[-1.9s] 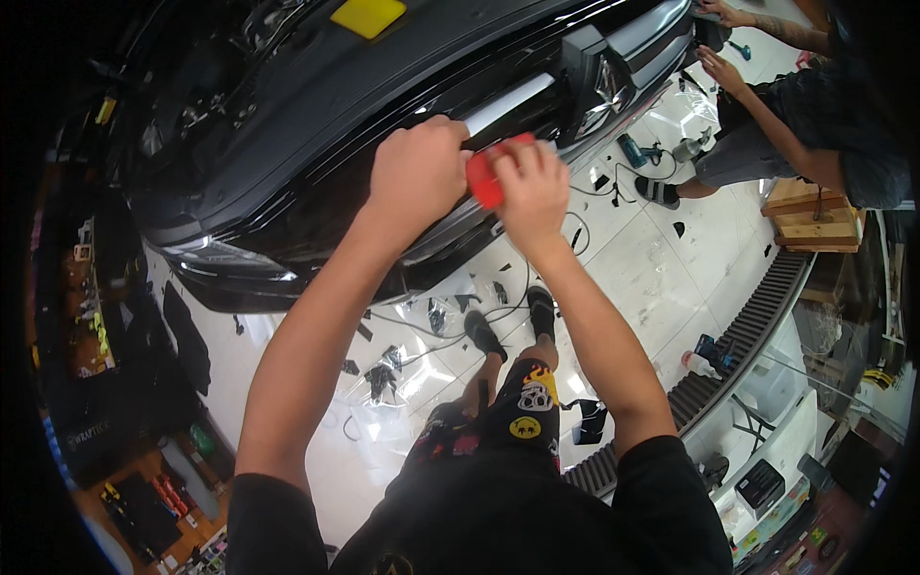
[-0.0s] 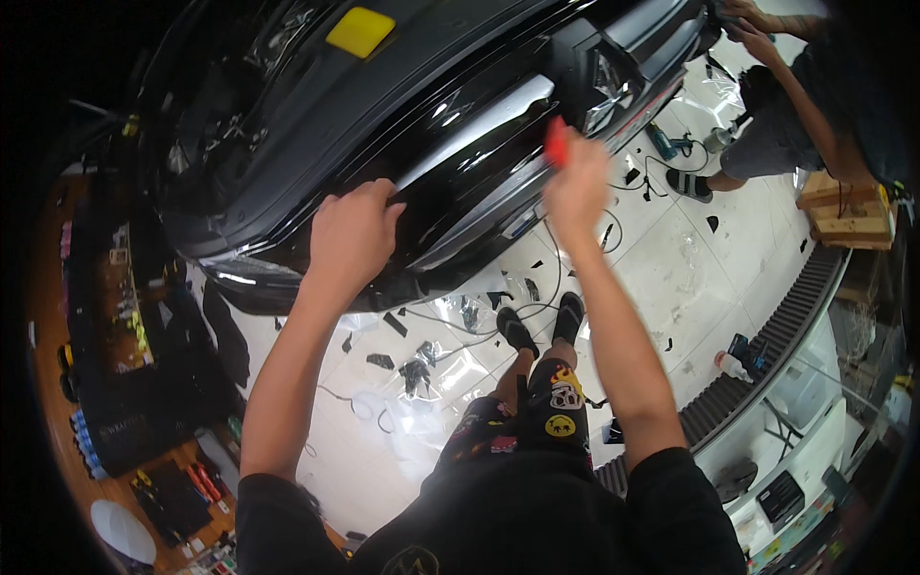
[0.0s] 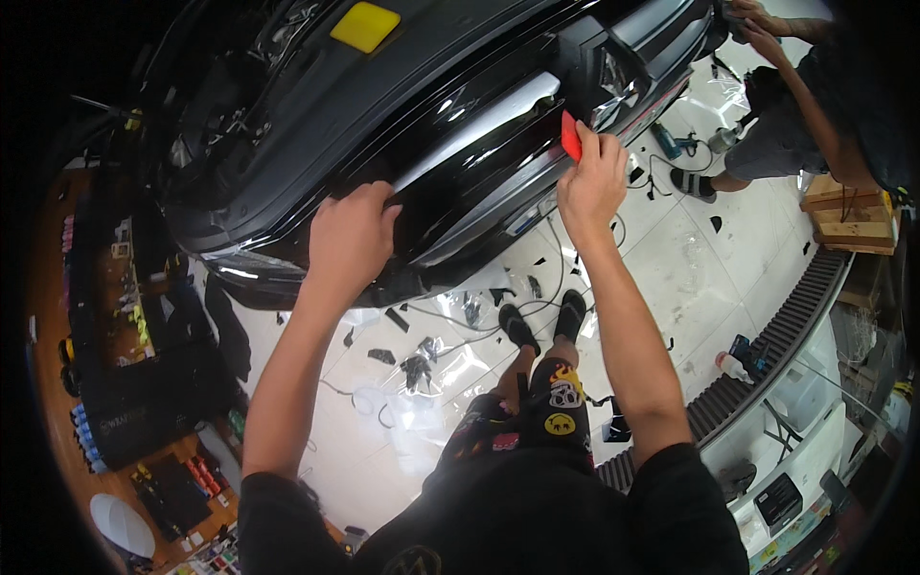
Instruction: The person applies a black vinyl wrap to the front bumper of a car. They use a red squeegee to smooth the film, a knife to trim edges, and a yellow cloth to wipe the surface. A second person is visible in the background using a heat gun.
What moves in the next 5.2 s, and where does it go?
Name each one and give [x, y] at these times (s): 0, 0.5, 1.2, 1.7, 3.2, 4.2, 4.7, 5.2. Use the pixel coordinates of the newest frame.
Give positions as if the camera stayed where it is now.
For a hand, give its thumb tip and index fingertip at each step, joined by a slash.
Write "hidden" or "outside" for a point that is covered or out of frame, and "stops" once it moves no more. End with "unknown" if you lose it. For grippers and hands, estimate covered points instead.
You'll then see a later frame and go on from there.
red squeegee: [571, 137] [516, 187] [406, 231] [393, 244] [344, 253] [381, 233] [568, 189] [516, 170]
left hand: [392, 208]/[389, 199] [362, 230]/[358, 211] [352, 209]/[349, 197] [345, 232]/[343, 221] [330, 236]/[334, 214] [313, 198]/[291, 212] stops
right hand: [543, 174]/[542, 147] [515, 214]/[500, 178] [415, 240]/[380, 227] [391, 251]/[369, 243] [349, 266]/[342, 254] [395, 247]/[407, 235] [535, 197]/[546, 187] [508, 181]/[511, 181]

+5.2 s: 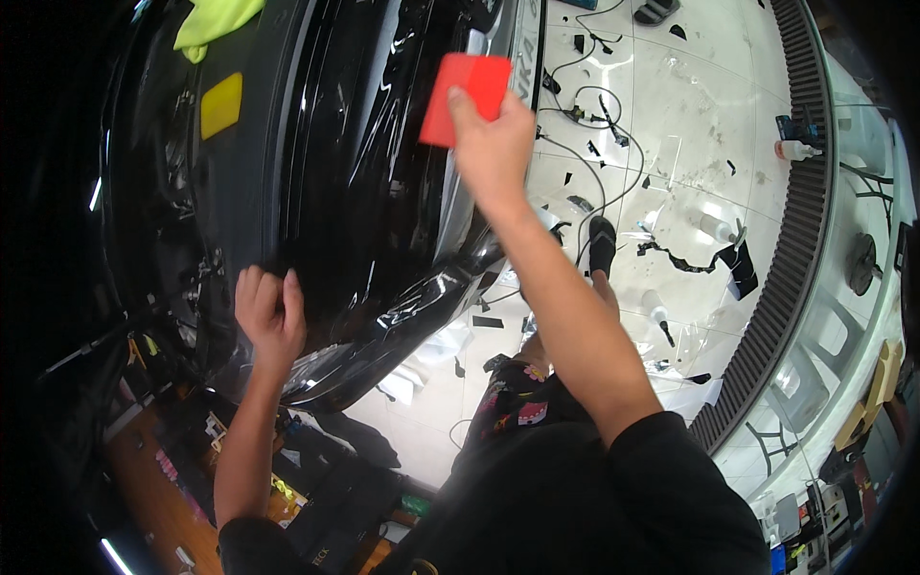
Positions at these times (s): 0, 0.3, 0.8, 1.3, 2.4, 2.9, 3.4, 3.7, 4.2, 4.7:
red squeegee: [464, 101] [443, 182] [452, 197] [482, 434] [633, 528] stops
left hand: [291, 273]/[282, 299] [290, 272]/[281, 299] [287, 272]/[278, 298] [297, 281]/[288, 306] [550, 408]/[544, 393] [550, 425]/[542, 411] [538, 429]/[534, 413] [546, 405]/[529, 385] [581, 339]/[540, 326] [543, 276]/[541, 268]
right hand: [453, 102]/[458, 101] [431, 184]/[438, 175] [452, 200]/[456, 187] [500, 540]/outside [679, 373]/[687, 355] [637, 413]/[635, 383] [676, 401]/[672, 385] [684, 324]/[683, 326] [661, 244]/[666, 241] [659, 228]/[661, 225]

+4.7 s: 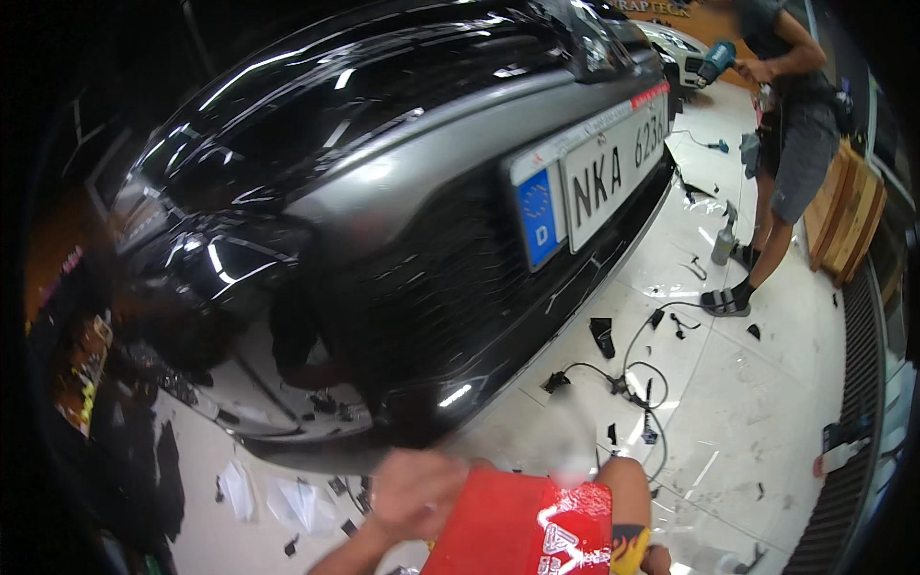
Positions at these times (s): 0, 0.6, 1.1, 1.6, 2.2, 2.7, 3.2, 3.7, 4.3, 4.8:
red squeegee: [525, 526] [525, 526] [525, 526] [525, 526] [525, 526] [525, 526] [525, 526] [572, 501] [322, 141] [352, 113]
blue-tipped knife: hidden hidden hidden [333, 132] [313, 154] hidden hidden hidden hidden hidden
left hand: [451, 490]/[457, 470] [231, 233]/[212, 218] [276, 200]/[259, 182] [284, 212]/[265, 184] [244, 223]/[227, 190] [197, 224]/[181, 191] [298, 171]/[295, 163] [300, 183]/[297, 178] [299, 197]/[288, 188] [302, 191]/[294, 187]
right hand: [639, 551]/[642, 549] [413, 449]/[359, 420] [372, 159]/[373, 145] [375, 171]/[367, 154] [349, 173]/[341, 152] [346, 164]/[343, 149] [357, 127]/[323, 115] outside [301, 101]/[260, 117] [339, 77]/[304, 68]

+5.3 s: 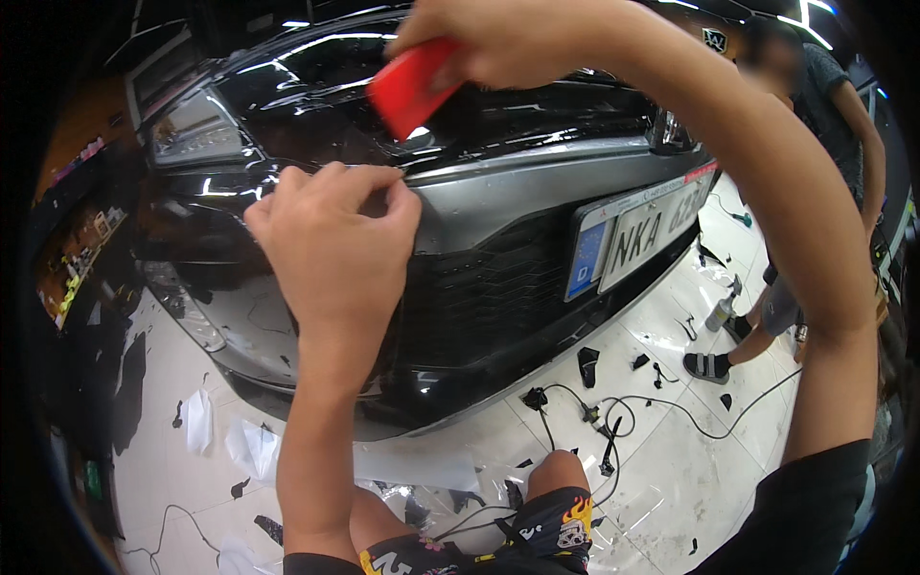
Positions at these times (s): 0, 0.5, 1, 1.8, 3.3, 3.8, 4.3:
red squeegee: [417, 86] [489, 63] [573, 101] [352, 81] [427, 76] [648, 88] [612, 79]
left hand: [398, 188]/[389, 184] [392, 186]/[387, 181] [397, 186]/[390, 179] [246, 201]/[234, 188] [245, 197]/[241, 171] [246, 194]/[238, 158] [234, 199]/[213, 161]
right hand: [460, 74]/[422, 58] [542, 59]/[514, 46] [596, 110]/[575, 84] [358, 82]/[359, 59] [397, 80]/[416, 69] [620, 77]/[617, 88] [601, 72]/[605, 82]

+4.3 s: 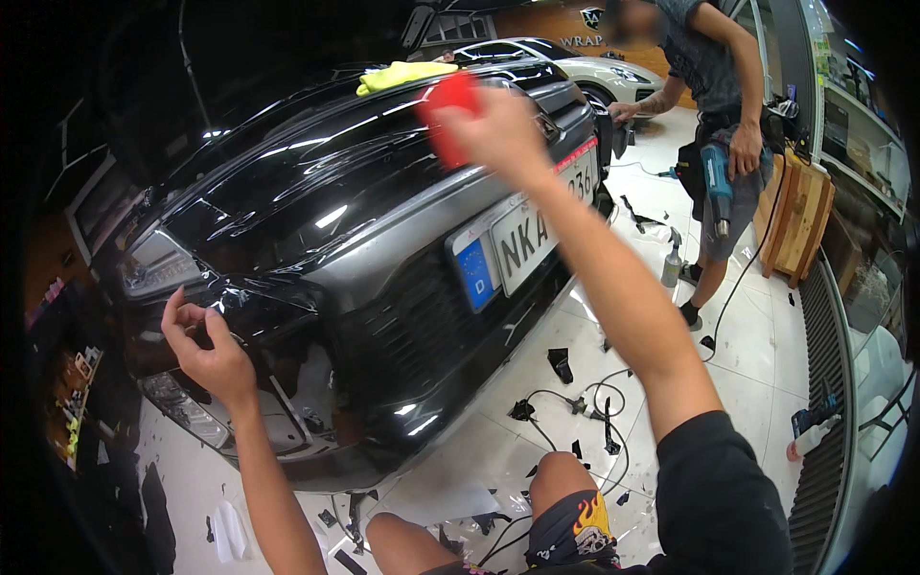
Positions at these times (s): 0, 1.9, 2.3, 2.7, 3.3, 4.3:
red squeegee: [451, 119] [272, 215] [191, 291] [169, 313] [222, 265] outside
left hand: [206, 312]/[182, 288] [220, 306]/[187, 286] [222, 303]/[186, 283] [224, 301]/[188, 281] [223, 304]/[183, 284] [218, 417]/[194, 383]
right hand: [433, 122]/[446, 125] [428, 163]/[403, 149] [331, 215]/[298, 208] [259, 268]/[250, 254] [370, 162]/[381, 156] unknown

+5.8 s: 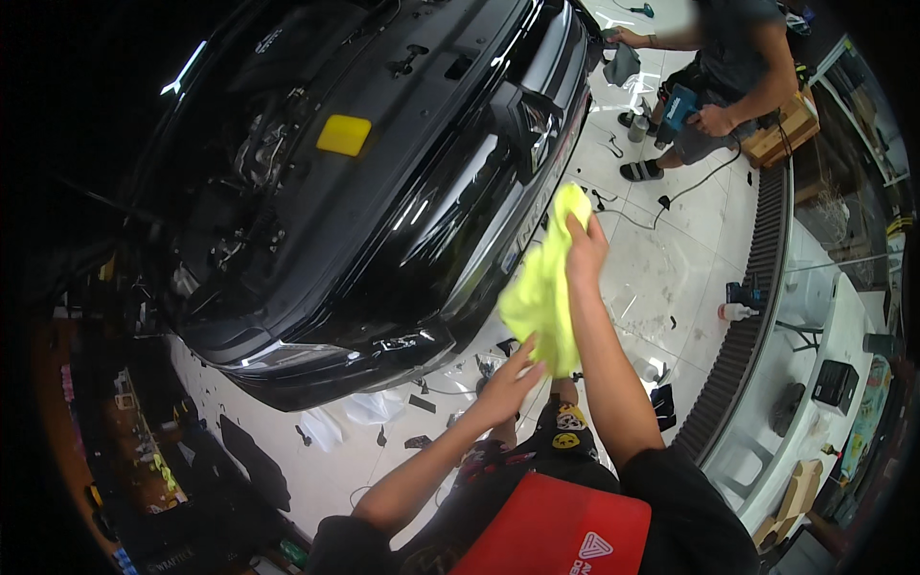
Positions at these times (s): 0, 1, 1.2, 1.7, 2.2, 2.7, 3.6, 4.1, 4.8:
yellow microfiber cloth: [548, 285] [437, 325] [504, 314] [512, 410] [465, 376] [512, 370] [490, 482] [542, 507] [528, 474]
left hand: [541, 369]/[528, 333] [401, 452]/[401, 428] [425, 456]/[429, 434] [484, 433]/[486, 414] [447, 375]/[467, 368] [506, 393]/[513, 382] [479, 462]/[495, 460] [535, 532]/[546, 503] [522, 474]/[516, 439]
right hand: [565, 211]/[567, 201] [386, 357]/[379, 345] [481, 372]/[482, 364] [522, 370]/[515, 359] [414, 304]/[414, 307] [535, 293]/[520, 294] [488, 470]/[477, 460] [558, 475]/[550, 480] [508, 483]/[508, 457]

